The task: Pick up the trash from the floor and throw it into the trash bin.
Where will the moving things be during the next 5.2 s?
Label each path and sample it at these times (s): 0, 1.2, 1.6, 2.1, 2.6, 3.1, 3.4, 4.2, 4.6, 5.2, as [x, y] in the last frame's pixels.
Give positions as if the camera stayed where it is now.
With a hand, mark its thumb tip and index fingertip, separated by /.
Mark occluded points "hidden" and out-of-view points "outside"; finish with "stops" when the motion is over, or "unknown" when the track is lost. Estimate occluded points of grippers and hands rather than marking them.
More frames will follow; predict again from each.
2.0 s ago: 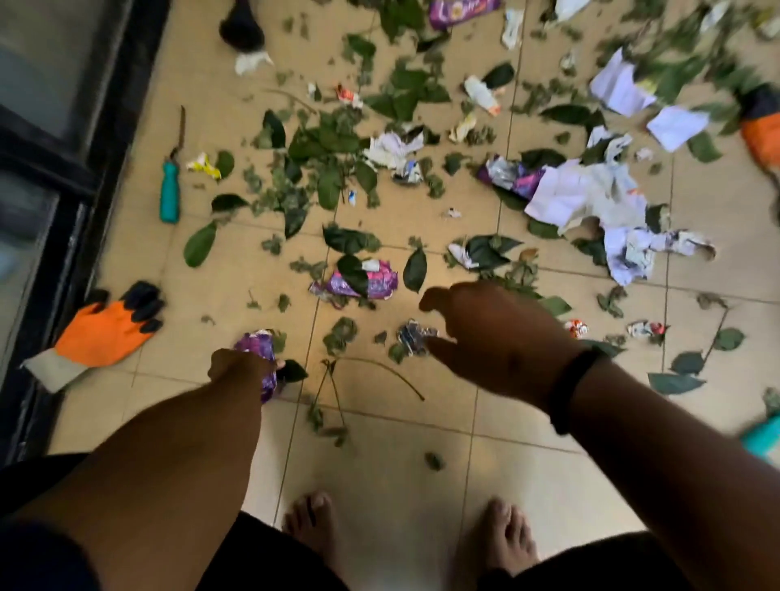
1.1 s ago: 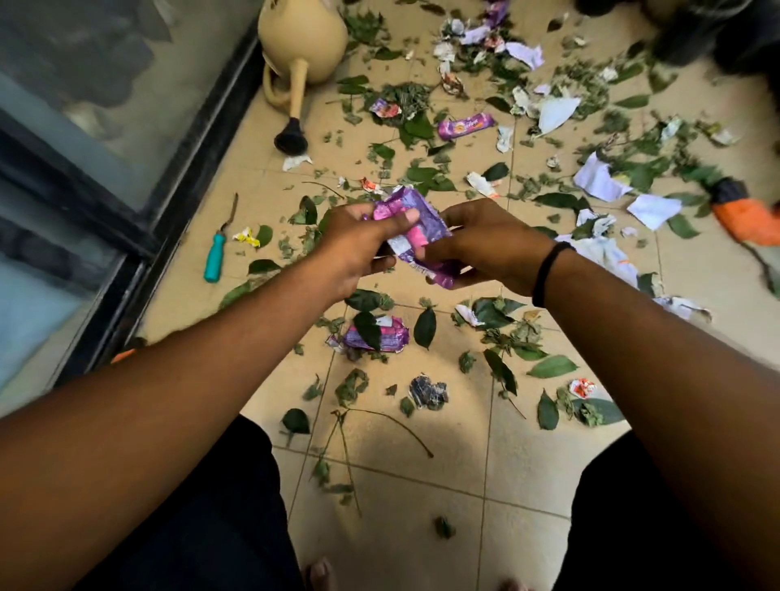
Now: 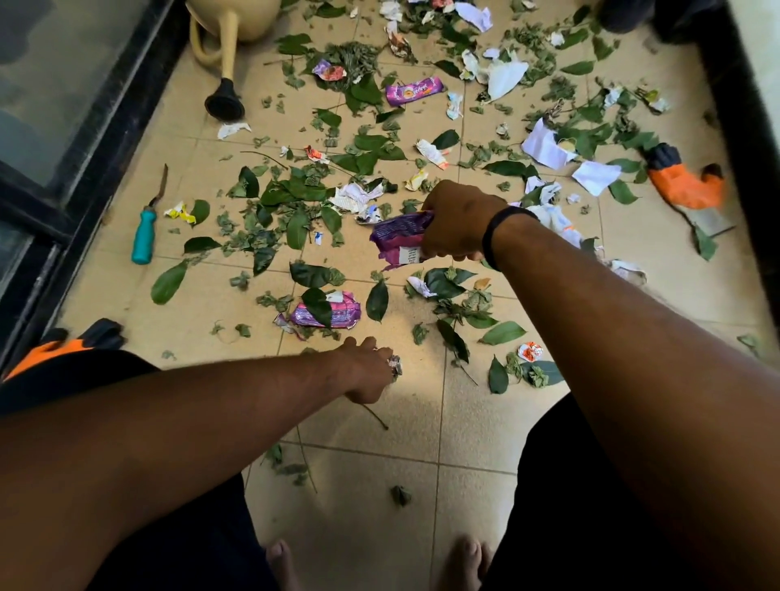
purple snack wrapper: [401, 239] [408, 204] [385, 201] [381, 249] [376, 259] [368, 168] [390, 176] [398, 194] [353, 183] [297, 171]
crumpled silver foil wrapper: [392, 364] [392, 182] [392, 194] [390, 237] [383, 250] [371, 156] [394, 164] hidden hidden hidden
small white paper scrap: [420, 286] [420, 286] [420, 286] [420, 286] [412, 280] [445, 156] [452, 150] [404, 149] [350, 138] [289, 128]
tiny white wrapper scrap: [405, 245] [405, 245] [405, 245] [405, 245] [405, 245] [405, 245] [405, 245] [405, 245] [405, 245] [400, 212]
left hand: [366, 385]/[378, 378] [395, 165]/[397, 179] [386, 170]/[380, 187] [392, 227]/[378, 237] [385, 242]/[369, 254] [372, 136]/[361, 153] [393, 150]/[381, 157] [404, 171]/[386, 184] [352, 154]/[338, 162] [289, 150]/[278, 149]
right hand: [427, 247]/[430, 234] [430, 185]/[429, 192] [417, 177]/[413, 194] [425, 298]/[423, 293] [418, 312]/[420, 296] [448, 153]/[460, 153] [460, 135]/[446, 135] [438, 156]/[433, 155] [418, 248]/[415, 236] [391, 274]/[391, 267]

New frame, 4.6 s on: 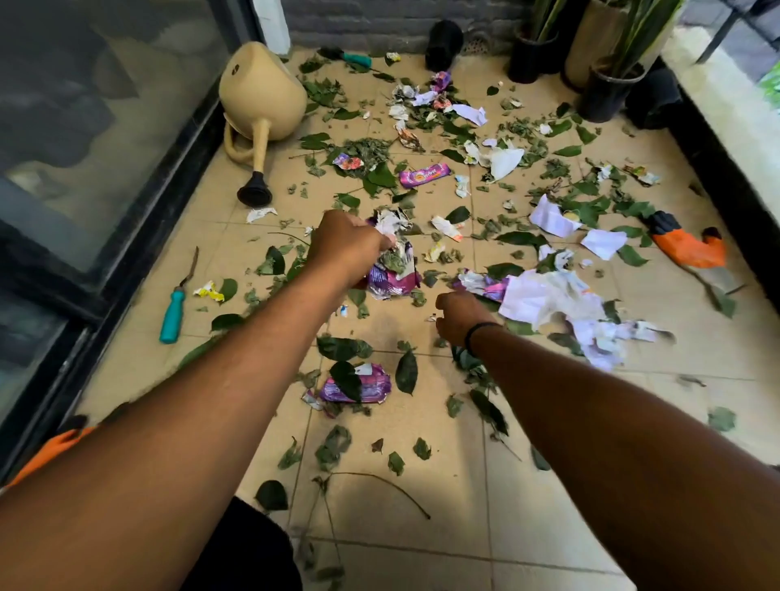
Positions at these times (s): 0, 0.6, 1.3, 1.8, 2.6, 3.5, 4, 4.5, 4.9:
purple snack wrapper: [392, 262] [339, 254] [417, 244] [424, 240] [411, 214] [459, 163] [421, 222] [434, 246] [437, 246]
crumpled silver foil wrapper: hidden hidden hidden hidden hidden [470, 155] [430, 209] [442, 231] [444, 229]
small white paper scrap: [390, 223] [333, 218] [404, 192] [419, 198] hidden hidden hidden hidden hidden
tiny white wrapper scrap: [433, 318] [435, 287] [440, 202] hidden hidden hidden hidden hidden hidden
left hand: [394, 238]/[381, 245] [337, 236]/[325, 235] [419, 217]/[410, 231] [415, 196]/[431, 215] [420, 211]/[387, 190] [390, 262]/[402, 232] [338, 334]/[350, 332] [355, 334]/[351, 319] [339, 329]/[345, 310]
right hand: [446, 318]/[441, 306] [417, 344]/[416, 337] [451, 211]/[462, 193] [430, 206]/[461, 197] [422, 215]/[416, 223] [460, 181]/[459, 177] [425, 232]/[428, 234] [440, 254]/[442, 252] [441, 255]/[443, 254]

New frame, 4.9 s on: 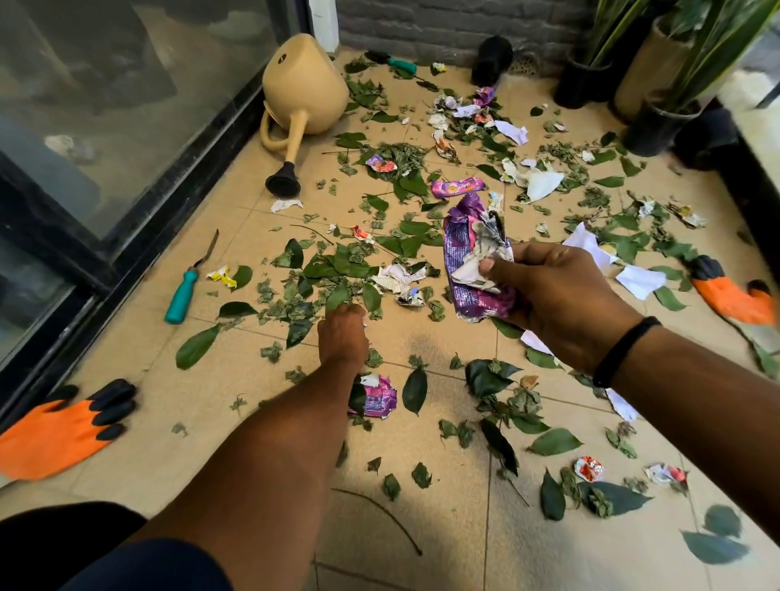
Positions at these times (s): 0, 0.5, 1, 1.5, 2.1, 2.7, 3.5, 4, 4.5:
purple snack wrapper: [478, 258] [490, 266] [544, 240] [567, 210] [538, 257] [498, 277] [471, 293] [478, 292] [421, 296]
crumpled white paper: [399, 278] [399, 278] [399, 278] [399, 278] [399, 278] [399, 278] [399, 278] [417, 298] [417, 298]
left hand: [352, 334]/[360, 315] [351, 328]/[356, 322] [511, 186]/[507, 175] [566, 214]/[542, 184] [543, 274]/[544, 269] [459, 273]/[460, 280] [384, 327]/[386, 295] [420, 325]/[409, 332] [366, 284]/[363, 285]
right hand: [481, 269]/[484, 268] [494, 276]/[494, 276] [548, 249]/[549, 250] [571, 233]/[574, 225] [548, 262]/[555, 266] [509, 283]/[511, 284] [482, 298]/[480, 297] [487, 296]/[488, 295] [431, 298]/[431, 299]

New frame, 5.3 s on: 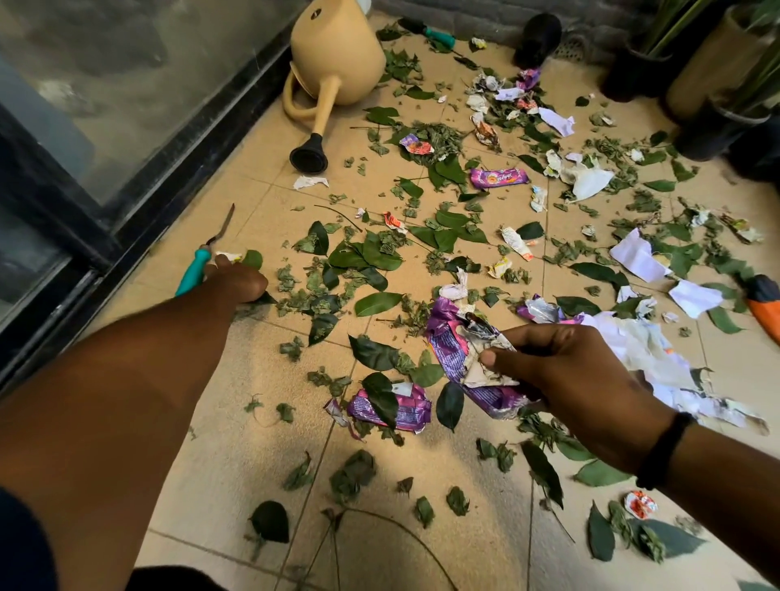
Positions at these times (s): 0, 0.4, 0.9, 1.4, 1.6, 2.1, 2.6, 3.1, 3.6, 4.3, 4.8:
purple snack wrapper: [473, 357] [481, 342] [550, 275] [539, 457] [554, 556] outside hidden hidden hidden hidden hidden
small yellow wrapper: [229, 257] [256, 229] [466, 259] [537, 525] outside hidden hidden hidden hidden hidden hidden
left hand: [254, 279]/[235, 262] [258, 228]/[243, 224] [452, 233]/[465, 234] [548, 436]/[578, 435] [515, 574]/[558, 589] unknown
right hand: [485, 358]/[483, 357] [505, 348]/[504, 350] [601, 280]/[601, 280] [603, 487]/[604, 485] outside unknown

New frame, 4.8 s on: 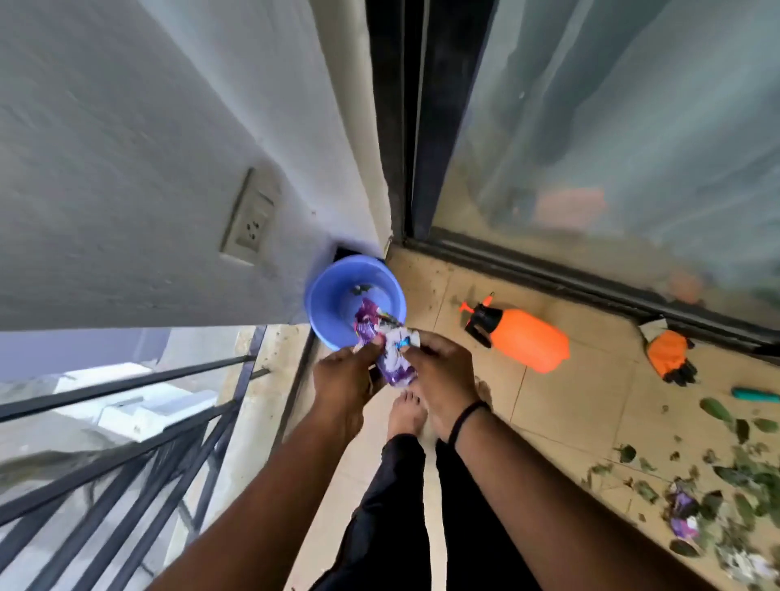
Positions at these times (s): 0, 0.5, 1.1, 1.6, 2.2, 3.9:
purple snack wrapper: [385, 341] [369, 308] [369, 308] hidden hidden hidden
small yellow wrapper: [382, 382] [353, 340] hidden hidden hidden hidden
purple snack wrapper: [684, 515] [684, 515] [684, 515] [684, 515] [684, 515] outside
left hand: [386, 347]/[386, 347] [331, 311]/[340, 322] [436, 426]/[450, 454] outside outside outside
right hand: [400, 357]/[395, 341] [388, 331]/[378, 332] [486, 429]/[484, 424] outside outside outside

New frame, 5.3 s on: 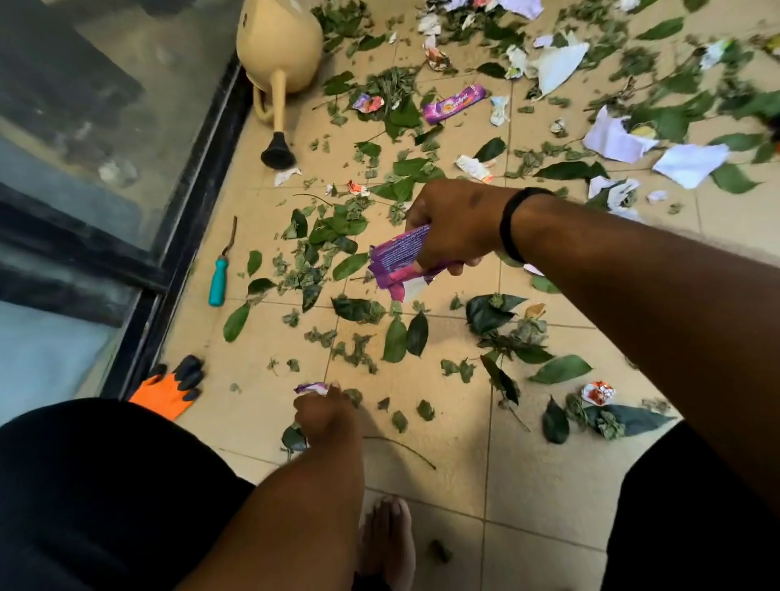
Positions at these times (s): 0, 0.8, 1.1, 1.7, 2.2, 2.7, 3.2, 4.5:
purple snack wrapper: [403, 262] [644, 95] [670, 112] [651, 165] [653, 214] [660, 249] [734, 219] outside
small purple and silver scrap: [312, 389] [517, 100] [635, 115] hidden hidden hidden hidden hidden
red and white crumpled wrapper: [597, 392] [597, 392] [597, 392] [597, 392] [597, 392] [601, 398] [662, 370] outside
left hand: [326, 380]/[316, 402] [537, 104]/[555, 105] [666, 117]/[650, 132] [658, 188]/[623, 174] [588, 339]/[585, 337] [581, 380]/[621, 376] [663, 351]/[671, 355] outside
right hand: [418, 261]/[412, 246] [677, 106]/[697, 110] [691, 127]/[714, 119] [658, 160]/[676, 160] [670, 203]/[685, 211] [678, 241]/[688, 223] [754, 203]/[768, 188] outside

